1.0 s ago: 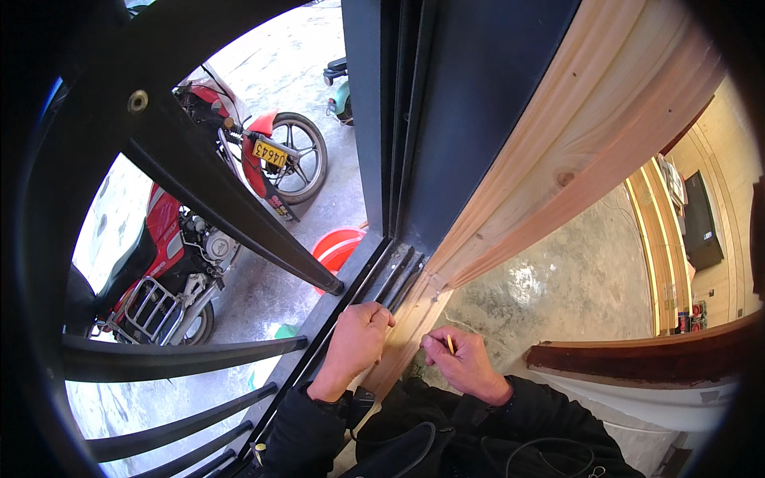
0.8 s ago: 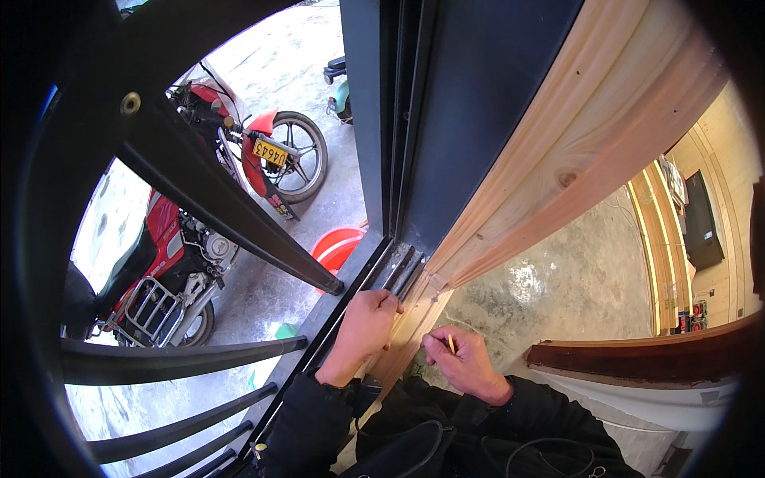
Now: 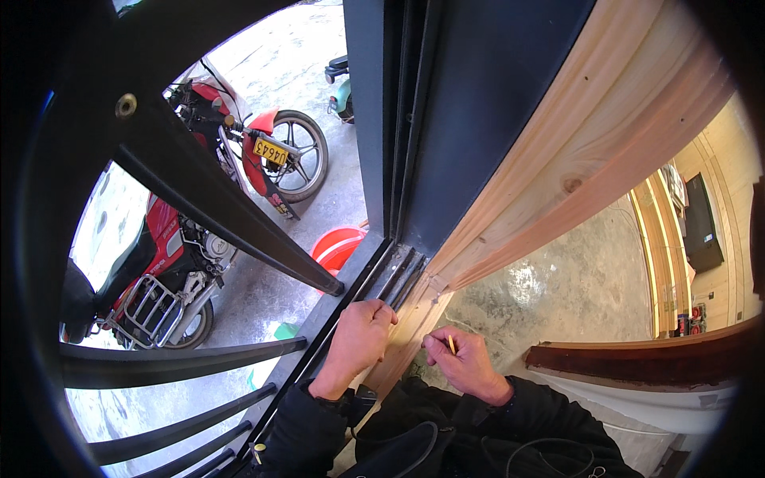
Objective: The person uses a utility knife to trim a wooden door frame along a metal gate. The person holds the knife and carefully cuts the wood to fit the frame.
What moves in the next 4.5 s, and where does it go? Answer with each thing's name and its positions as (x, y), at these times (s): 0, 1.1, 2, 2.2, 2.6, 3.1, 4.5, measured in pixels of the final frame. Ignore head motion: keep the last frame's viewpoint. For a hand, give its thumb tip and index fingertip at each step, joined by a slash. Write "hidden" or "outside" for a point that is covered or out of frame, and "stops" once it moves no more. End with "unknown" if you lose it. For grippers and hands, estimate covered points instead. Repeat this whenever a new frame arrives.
slim metal utility knife: (403, 294) hidden (407, 290) (388, 288) (397, 296) hidden (388, 291)
left hand: (386, 308)/(391, 324) (397, 296)/(401, 314) (398, 293)/(403, 310) (386, 300)/(393, 319) (395, 303)/(398, 319) (375, 314)/(381, 331) (385, 300)/(389, 319)
right hand: (427, 342)/(425, 344) (426, 343)/(425, 346) (426, 343)/(426, 346) (424, 344)/(425, 347) (424, 343)/(423, 348) (433, 335)/(421, 349) (442, 332)/(426, 347)

